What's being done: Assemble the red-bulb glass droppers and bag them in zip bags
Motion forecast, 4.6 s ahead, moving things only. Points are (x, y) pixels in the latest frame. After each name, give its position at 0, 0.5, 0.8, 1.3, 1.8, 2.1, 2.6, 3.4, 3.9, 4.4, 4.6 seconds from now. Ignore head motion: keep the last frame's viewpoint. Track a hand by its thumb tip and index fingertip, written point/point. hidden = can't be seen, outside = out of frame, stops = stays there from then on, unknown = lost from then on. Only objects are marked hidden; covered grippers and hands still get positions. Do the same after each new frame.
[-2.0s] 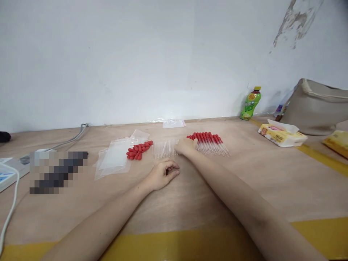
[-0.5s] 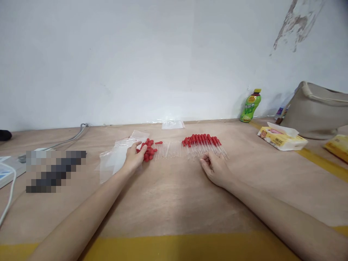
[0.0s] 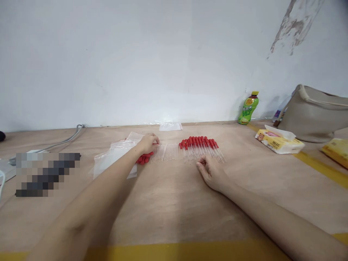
red rubber bulb: (158, 143) (165, 168) (163, 166) (163, 167) (164, 171) (165, 172) (167, 165) (215, 143) hidden hidden hidden
clear glass dropper tube: (196, 161) (184, 167) (177, 165) (176, 168) (176, 170) (177, 171) (179, 168) (220, 152) hidden hidden hidden
left hand: (159, 144)/(159, 144) (165, 168)/(165, 167) (167, 169)/(160, 168) (168, 170)/(166, 169) (169, 173)/(169, 173) (170, 174)/(171, 175) (167, 170)/(168, 163) (168, 174)/(170, 172) (167, 174)/(169, 174) (147, 157)/(146, 154) (150, 158)/(148, 154)
right hand: (199, 164)/(200, 165) (190, 170)/(185, 169) (180, 167)/(179, 168) (179, 170)/(177, 171) (180, 170)/(179, 173) (180, 170)/(181, 174) (182, 167)/(183, 171) (213, 147)/(217, 150) (184, 150)/(186, 153) (179, 151)/(179, 151) (177, 150)/(178, 150)

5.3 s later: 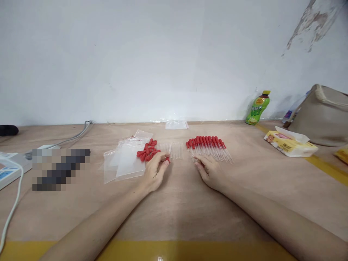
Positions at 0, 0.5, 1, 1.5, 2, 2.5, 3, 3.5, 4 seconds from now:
red rubber bulb: (165, 158) (171, 165) (173, 169) (173, 169) (174, 173) (206, 143) (223, 144) stops
clear glass dropper tube: (195, 158) (185, 165) (185, 170) (185, 168) (186, 173) (216, 150) (229, 154) stops
left hand: (167, 161)/(170, 158) (171, 167)/(176, 160) (175, 171)/(178, 169) (177, 173)/(178, 167) (178, 177)/(179, 173) (174, 173)/(175, 165) (174, 174)/(176, 168) (174, 174)/(177, 168) (164, 162)/(164, 160)
right hand: (198, 164)/(193, 158) (192, 169)/(187, 167) (190, 172)/(185, 172) (190, 170)/(188, 171) (187, 172)/(187, 177) (209, 146)/(211, 152) (224, 148)/(226, 151) (220, 145)/(223, 148) (186, 149)/(188, 152)

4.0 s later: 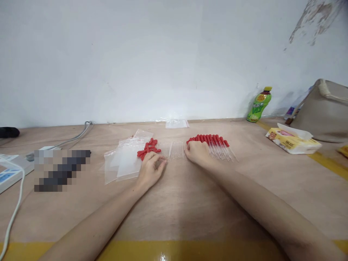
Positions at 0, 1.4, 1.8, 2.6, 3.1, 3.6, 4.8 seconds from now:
red rubber bulb: hidden (171, 162) (171, 164) (173, 169) (172, 167) (173, 169) (195, 140)
clear glass dropper tube: hidden (187, 163) (185, 165) (185, 169) (186, 167) (186, 169) (198, 152)
left hand: (165, 161)/(165, 160) (175, 164)/(173, 161) (176, 165)/(175, 161) (180, 169)/(179, 173) (178, 169)/(178, 166) (180, 172)/(179, 171) (175, 170)/(176, 168)
right hand: (186, 148)/(189, 151) (193, 166)/(189, 166) (190, 168)/(187, 167) (191, 169)/(187, 171) (191, 167)/(189, 167) (189, 168)/(189, 172) (200, 145)/(201, 150)

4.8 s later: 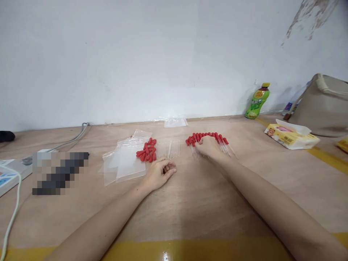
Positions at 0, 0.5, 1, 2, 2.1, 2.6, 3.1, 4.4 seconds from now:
red rubber bulb: hidden hidden hidden (173, 164) (173, 165) (175, 170) (174, 172) (191, 139)
clear glass dropper tube: hidden hidden hidden (185, 166) (186, 167) (187, 169) (187, 171) (195, 151)
left hand: (175, 169)/(176, 167) (174, 168)/(175, 165) (151, 155)/(149, 154) (176, 166)/(176, 165) (176, 166)/(176, 166) (178, 171)/(179, 172) (179, 174)/(179, 173) (174, 169)/(175, 168)
right hand: (199, 144)/(200, 148) (182, 145)/(184, 144) (181, 147)/(182, 145) (191, 170)/(186, 169) (190, 171)/(185, 170) (193, 169)/(188, 171) (191, 170)/(189, 173) (194, 143)/(198, 147)

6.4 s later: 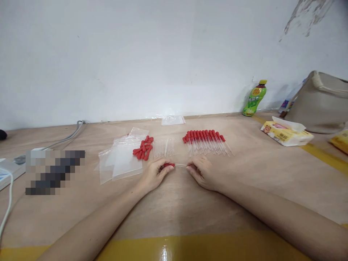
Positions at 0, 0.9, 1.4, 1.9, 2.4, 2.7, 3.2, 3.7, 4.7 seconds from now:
red rubber bulb: (170, 165) (171, 168) (171, 171) (170, 171) (181, 137) (181, 138) hidden hidden (182, 138)
clear glass dropper tube: (183, 166) (183, 166) (183, 170) (182, 173) (184, 147) (184, 148) hidden hidden (184, 149)
left hand: (173, 166)/(174, 166) (176, 171)/(175, 168) (176, 174)/(177, 171) (173, 172)/(174, 167) (169, 168)/(170, 165) (169, 168)/(170, 165) (168, 167)/(169, 165) (150, 155)/(145, 156) (172, 167)/(173, 167)
right hand: (189, 168)/(189, 169) (188, 167)/(187, 168) (187, 169)/(185, 172) (185, 171)/(188, 175) (184, 141)/(187, 146) (182, 143)/(185, 145) (176, 143)/(179, 143) unknown

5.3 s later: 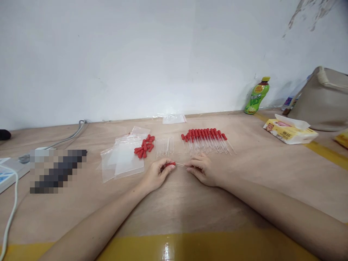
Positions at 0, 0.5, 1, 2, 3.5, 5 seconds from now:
red rubber bulb: (171, 165) (173, 163) (174, 168) (184, 135) hidden hidden
clear glass dropper tube: (184, 165) (184, 162) (185, 167) (188, 146) hidden hidden
red rubber bulb: hidden hidden hidden hidden (141, 149) (172, 162)
clear glass dropper tube: hidden hidden hidden hidden (185, 145) (185, 163)
left hand: (174, 166)/(175, 166) (175, 166)/(178, 162) (177, 171)/(180, 167) (174, 165)/(178, 161) (147, 145)/(145, 147) (176, 163)/(177, 163)
right hand: (189, 168)/(185, 168) (190, 165)/(187, 164) (188, 167)/(184, 168) (187, 139)/(190, 141) (190, 148)/(191, 150) (190, 165)/(186, 164)

